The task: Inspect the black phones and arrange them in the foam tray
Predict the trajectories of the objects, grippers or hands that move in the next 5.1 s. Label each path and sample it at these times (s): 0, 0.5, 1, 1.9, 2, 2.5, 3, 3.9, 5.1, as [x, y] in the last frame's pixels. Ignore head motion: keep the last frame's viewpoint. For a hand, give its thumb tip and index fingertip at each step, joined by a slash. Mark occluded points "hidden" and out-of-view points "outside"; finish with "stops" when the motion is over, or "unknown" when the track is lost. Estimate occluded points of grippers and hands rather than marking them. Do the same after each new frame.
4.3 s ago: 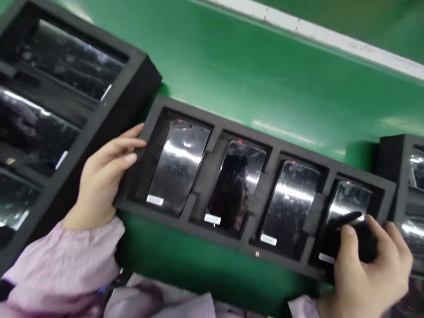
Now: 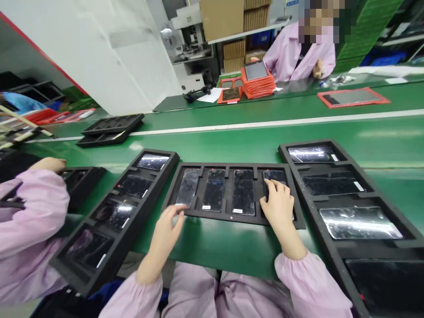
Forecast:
black phone with gold camera rings: [187, 188] [188, 186] [188, 184] [189, 199] [188, 201] [183, 213] [180, 227] [184, 206] [184, 209]
black phone with blue camera rings: [214, 190] [214, 190] [214, 190] [214, 190] [214, 190] [214, 203] [215, 211] [213, 201] [213, 200]
black phone with blue camera rings: [243, 192] [243, 192] [243, 190] [246, 194] [238, 195] [232, 200] stops
black phone with blue camera rings: [276, 188] [283, 194] [274, 195] stops
right hand: [265, 195]/[264, 180] [291, 193]/[290, 179] [241, 198]/[241, 184] [250, 190]/[254, 176] [241, 190]/[245, 177] [205, 212]/[215, 195] [220, 210]/[223, 195] [221, 216]/[217, 210] [217, 239]/[218, 221]

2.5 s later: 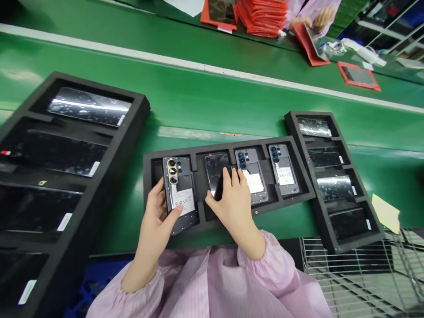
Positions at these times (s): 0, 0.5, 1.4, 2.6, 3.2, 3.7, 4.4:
black phone with gold camera rings: [180, 192] [181, 210] [184, 184] stops
black phone with blue camera rings: [218, 177] [227, 188] [224, 177] stops
left hand: [182, 202]/[166, 180] [184, 217]/[173, 205] [191, 194]/[177, 173] [182, 219]/[163, 186] [176, 221]/[163, 187] unknown
right hand: [211, 189]/[220, 168] [237, 188]/[236, 169] [238, 195]/[234, 189] [234, 219]/[233, 200] [229, 220]/[232, 199] [230, 221]/[227, 206] [230, 221]/[226, 206]

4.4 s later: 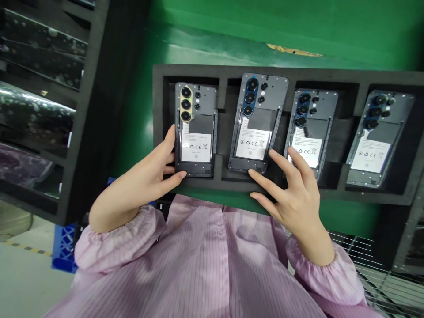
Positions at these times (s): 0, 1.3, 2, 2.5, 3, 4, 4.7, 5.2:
black phone with blue camera rings: [258, 124] [257, 128] [257, 129] [257, 129] [257, 128] [256, 133] stops
left hand: [189, 174]/[181, 122] [201, 167]/[180, 115] [206, 168]/[168, 118] [207, 158]/[168, 114] [194, 161]/[176, 116] [201, 160]/[179, 114] [193, 148]/[177, 120] [219, 160]/[225, 141]
right hand: [249, 191]/[250, 171] [239, 187]/[240, 170] [234, 187]/[229, 167] [233, 187]/[232, 162] [249, 178]/[250, 165] [263, 183]/[257, 169] [272, 186]/[261, 174] [337, 184]/[330, 167]

